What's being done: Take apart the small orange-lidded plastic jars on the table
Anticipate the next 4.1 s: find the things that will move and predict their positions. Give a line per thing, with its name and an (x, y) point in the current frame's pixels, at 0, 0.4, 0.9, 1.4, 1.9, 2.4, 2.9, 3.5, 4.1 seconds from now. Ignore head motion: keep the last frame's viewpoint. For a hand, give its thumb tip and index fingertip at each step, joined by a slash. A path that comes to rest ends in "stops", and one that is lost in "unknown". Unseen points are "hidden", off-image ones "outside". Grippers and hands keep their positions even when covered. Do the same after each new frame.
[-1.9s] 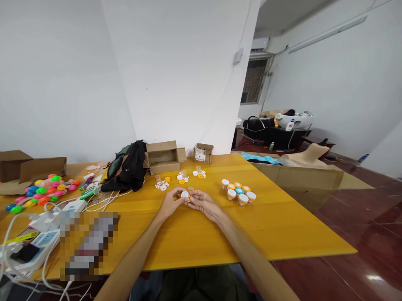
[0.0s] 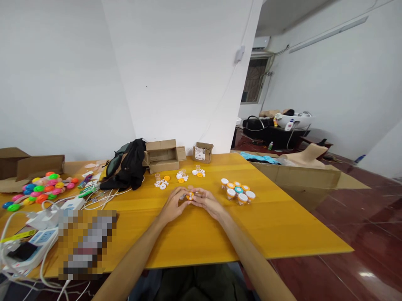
left hand: (190, 201)/(192, 197) (190, 200)/(193, 198) (188, 201)/(192, 202) (186, 202)/(190, 203) (185, 202)/(187, 203) (184, 203)/(186, 205) (182, 202)/(186, 202) (188, 204)/(190, 197) (188, 202)/(189, 196)
right hand: (191, 197)/(191, 193) (190, 200)/(190, 194) (189, 199)/(187, 196) (188, 199)/(187, 198) (187, 200)/(186, 198) (186, 200)/(185, 200) (189, 197)/(188, 196) stops

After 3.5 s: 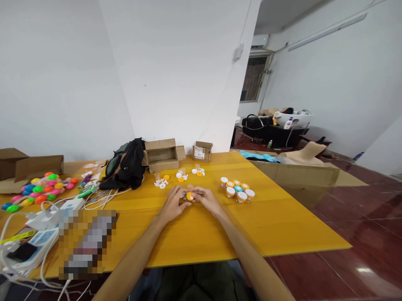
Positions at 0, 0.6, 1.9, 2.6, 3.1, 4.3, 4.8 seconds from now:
right hand: (190, 194)/(189, 193) (188, 195)/(191, 196) (187, 198)/(188, 201) (192, 196)/(189, 197) (190, 197)/(185, 200) (190, 198)/(186, 199) (196, 195)/(193, 196)

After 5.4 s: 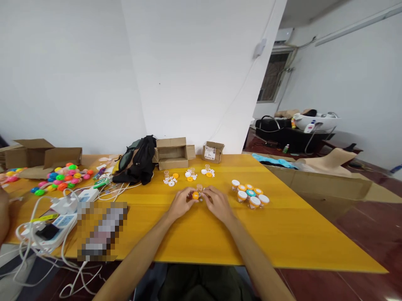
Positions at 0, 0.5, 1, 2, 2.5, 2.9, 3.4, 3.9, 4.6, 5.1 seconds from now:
small clear plastic jar: (200, 190) (200, 190) (200, 190) (200, 190) (200, 190) (201, 190) (200, 191) (203, 192) (210, 191) (210, 192)
orange jar lid: (195, 196) (196, 197) (196, 196) (208, 196) (207, 196) (207, 197) (208, 198) (209, 198) (212, 197) (211, 196)
left hand: (197, 201)/(198, 194) (198, 203)/(198, 195) (194, 199)/(199, 198) (194, 202)/(195, 188) (205, 207)/(197, 182) (209, 208)/(203, 183) (211, 211)/(206, 184) (210, 207)/(205, 183) (215, 203)/(211, 186) (213, 200)/(214, 192)
right hand: (202, 194)/(198, 197) (196, 194)/(197, 197) (196, 195)/(198, 197) (212, 192)/(207, 193) (208, 189)/(202, 186) (207, 189)/(202, 187) (204, 187)/(199, 185) (208, 186)/(203, 187) (214, 183)/(208, 186) (212, 185)/(207, 188)

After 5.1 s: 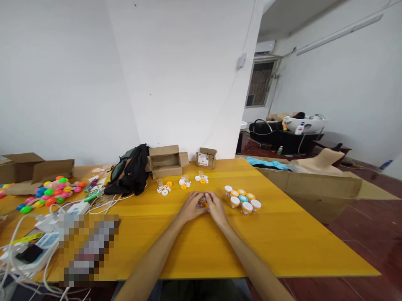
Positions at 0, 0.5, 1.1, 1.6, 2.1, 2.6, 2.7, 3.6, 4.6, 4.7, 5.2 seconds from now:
small clear plastic jar: (203, 201) hidden hidden hidden hidden (210, 203) (210, 202) (214, 199) hidden hidden hidden
orange jar lid: (205, 204) (205, 204) (204, 204) (204, 204) (207, 204) (211, 204) (213, 204) (215, 203) (224, 180) stops
bunch of small lidded jars: (244, 201) (244, 201) (255, 203) stops
left hand: (208, 208)/(208, 199) (209, 209)/(211, 203) (208, 209)/(209, 204) (207, 209)/(207, 203) (207, 208)/(209, 198) (216, 211)/(216, 202) (217, 210)/(218, 205) (216, 205)/(218, 202) (226, 180)/(224, 181) (225, 178)/(223, 179) (224, 178)/(224, 171)
right hand: (206, 193)/(201, 196) (217, 189)/(217, 184) (223, 196)/(228, 195) (210, 200)/(208, 194) (204, 201)/(201, 195) (213, 193)/(212, 186) (215, 193)/(212, 185) (216, 190)/(213, 186) (222, 188)/(218, 197) stops

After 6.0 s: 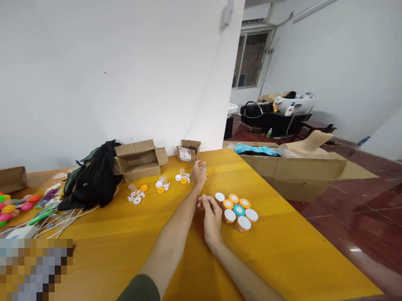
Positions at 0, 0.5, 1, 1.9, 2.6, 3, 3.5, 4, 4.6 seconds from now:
small jar with white and orange lid: (219, 199) (219, 199) (219, 199) (219, 199) (217, 202) (173, 223) (165, 222) stops
left hand: (204, 163)/(203, 162) (198, 164)/(200, 165) (196, 168)/(197, 163) (192, 211)/(197, 200) (177, 235)/(186, 228) (170, 231)/(178, 217) (168, 227)/(172, 219) (169, 229)/(169, 215) (167, 222)/(170, 218)
right hand: (204, 195)/(199, 205) (204, 196)/(200, 205) (192, 209)/(186, 206) (193, 222)/(189, 207) (218, 201)/(214, 199) (176, 222)/(172, 220) (164, 225)/(166, 218) (163, 230)/(167, 221) (163, 229)/(166, 221)

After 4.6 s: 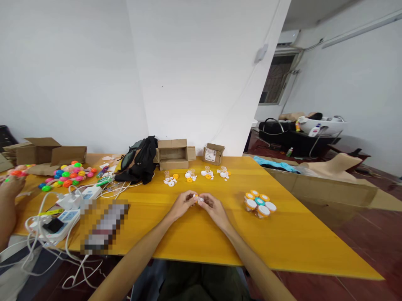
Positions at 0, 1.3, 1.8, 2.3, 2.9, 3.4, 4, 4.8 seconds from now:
left hand: (199, 198)/(199, 199) (195, 191)/(191, 201) (196, 191)/(190, 201) (196, 191)/(191, 201) (195, 191)/(192, 202) (194, 191)/(191, 202) (197, 194)/(197, 197) (200, 198)/(198, 200)

